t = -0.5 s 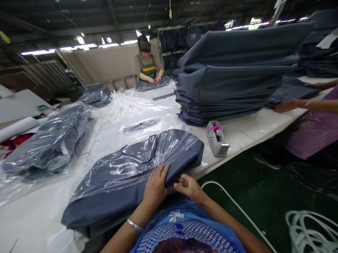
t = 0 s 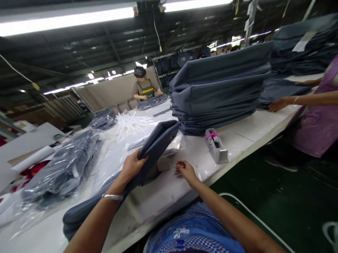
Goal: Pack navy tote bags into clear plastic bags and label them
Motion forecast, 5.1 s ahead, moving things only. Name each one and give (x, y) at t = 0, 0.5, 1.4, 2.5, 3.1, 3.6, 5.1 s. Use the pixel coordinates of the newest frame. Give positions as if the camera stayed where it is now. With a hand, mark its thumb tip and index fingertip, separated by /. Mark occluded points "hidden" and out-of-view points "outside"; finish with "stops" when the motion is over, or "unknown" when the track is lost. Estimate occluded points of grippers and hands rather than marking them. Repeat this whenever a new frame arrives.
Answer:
navy tote bag: (129, 176) (128, 169) (132, 170) (132, 167) (121, 177) (123, 170) (133, 183)
clear plastic bag: (129, 160) (131, 155) (134, 154) (130, 155) (125, 160) (122, 157) (132, 169)
left hand: (147, 157)/(147, 150) (144, 153)/(143, 147) (147, 153)/(147, 148) (143, 155)/(144, 148) (145, 154)/(144, 147) (142, 151)/(143, 144) (159, 173)/(162, 159)
right hand: (176, 163)/(176, 162) (169, 152)/(170, 152) (161, 161)/(162, 162) (171, 136)/(171, 136) (169, 148)/(172, 147) (159, 171)/(160, 166) (169, 163)/(166, 162)

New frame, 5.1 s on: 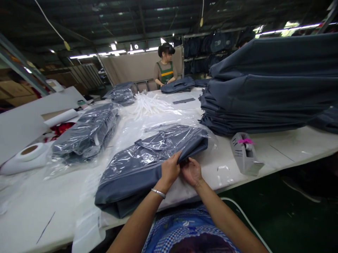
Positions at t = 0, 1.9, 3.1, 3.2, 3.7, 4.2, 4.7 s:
navy tote bag: (151, 167) (157, 144) hidden hidden (165, 144) (159, 148) (160, 155)
clear plastic bag: (151, 153) (160, 157) hidden hidden (168, 156) (164, 162) (163, 166)
left hand: (177, 164)/(182, 151) (110, 199)/(107, 190) (245, 169)/(243, 168) (246, 170)/(244, 170) (185, 180)/(185, 157) (160, 190)/(169, 183) (123, 207)/(114, 193)
right hand: (190, 158)/(186, 156) (188, 147)/(189, 149) unknown

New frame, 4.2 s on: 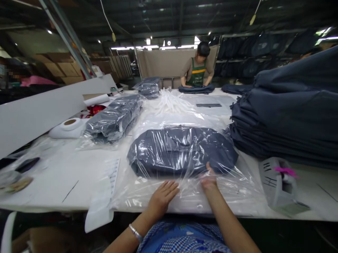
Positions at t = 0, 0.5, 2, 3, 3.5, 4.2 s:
navy tote bag: (182, 152) (183, 161) stops
clear plastic bag: (182, 167) (184, 173) stops
white foam tube: (8, 232) (8, 232) (8, 232) (8, 232) (8, 232) (30, 242)
left hand: (170, 192)/(180, 189) (133, 198)/(128, 183) (135, 166)/(138, 156) (148, 168)/(150, 161) outside outside
right hand: (204, 160)/(204, 165) (227, 193)/(231, 183) (228, 178)/(223, 165) (199, 178)/(193, 170) unknown

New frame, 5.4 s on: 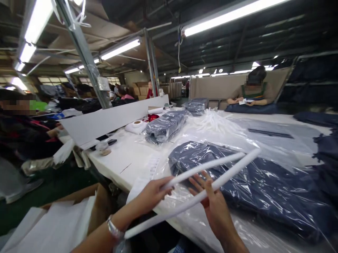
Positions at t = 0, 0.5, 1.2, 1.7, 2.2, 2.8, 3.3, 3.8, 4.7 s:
navy tote bag: (248, 183) (248, 183) (244, 183) (231, 174) (234, 179) (235, 177) (229, 171) (227, 175) (239, 182)
clear plastic bag: (243, 195) (243, 195) (236, 198) (225, 189) (229, 192) (232, 196) (228, 189) (223, 191) (236, 200)
white foam tube: (196, 199) outside hidden outside (222, 238) (231, 203) hidden hidden hidden
white foam tube: (195, 171) (150, 153) stops
left hand: (170, 186)/(176, 177) (214, 198)/(219, 188) (241, 196)/(241, 196) (220, 192)/(241, 184) (224, 182)/(240, 177) (224, 181)/(239, 179) (223, 186)/(229, 185) (219, 194)/(231, 192) (170, 167)/(167, 155)

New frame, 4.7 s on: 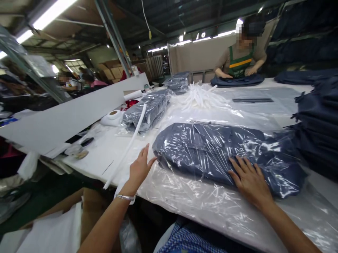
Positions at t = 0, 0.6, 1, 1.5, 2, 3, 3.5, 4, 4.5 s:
navy tote bag: (224, 156) (215, 152) (207, 147) (212, 148) (219, 159) stops
clear plastic bag: (222, 172) (212, 171) (204, 168) (204, 164) (207, 166) (209, 167) (209, 169) (206, 166) (211, 169)
left hand: (154, 157)/(149, 145) (174, 148)/(175, 137) (173, 156)/(175, 145) (174, 158)/(179, 150) (173, 170)/(178, 159) (207, 202)/(209, 200) (201, 202)/(210, 200) (200, 201)/(208, 200) (177, 193)/(187, 184)
right hand: (230, 172)/(231, 159) (229, 171)/(229, 159) (258, 168)/(258, 156) (260, 172)/(256, 160) (245, 239)/(239, 216) (234, 220)/(232, 216) (248, 234)/(239, 224) (271, 224)/(264, 205) (312, 244)/(290, 219)

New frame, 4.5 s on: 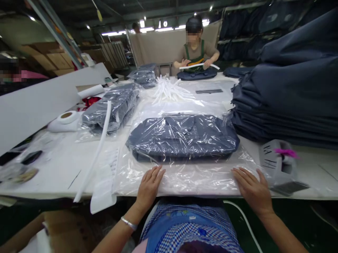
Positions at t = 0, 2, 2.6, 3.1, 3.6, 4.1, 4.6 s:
clear plastic bag: (182, 153) (172, 153) (172, 153) (172, 154) (173, 145) (182, 142) (182, 140)
right hand: (241, 180)/(231, 171) (270, 192)/(277, 173) (255, 179)/(246, 174) (247, 178)/(239, 176) (245, 161)/(235, 162) (241, 161)/(233, 156) (234, 146)/(236, 155)

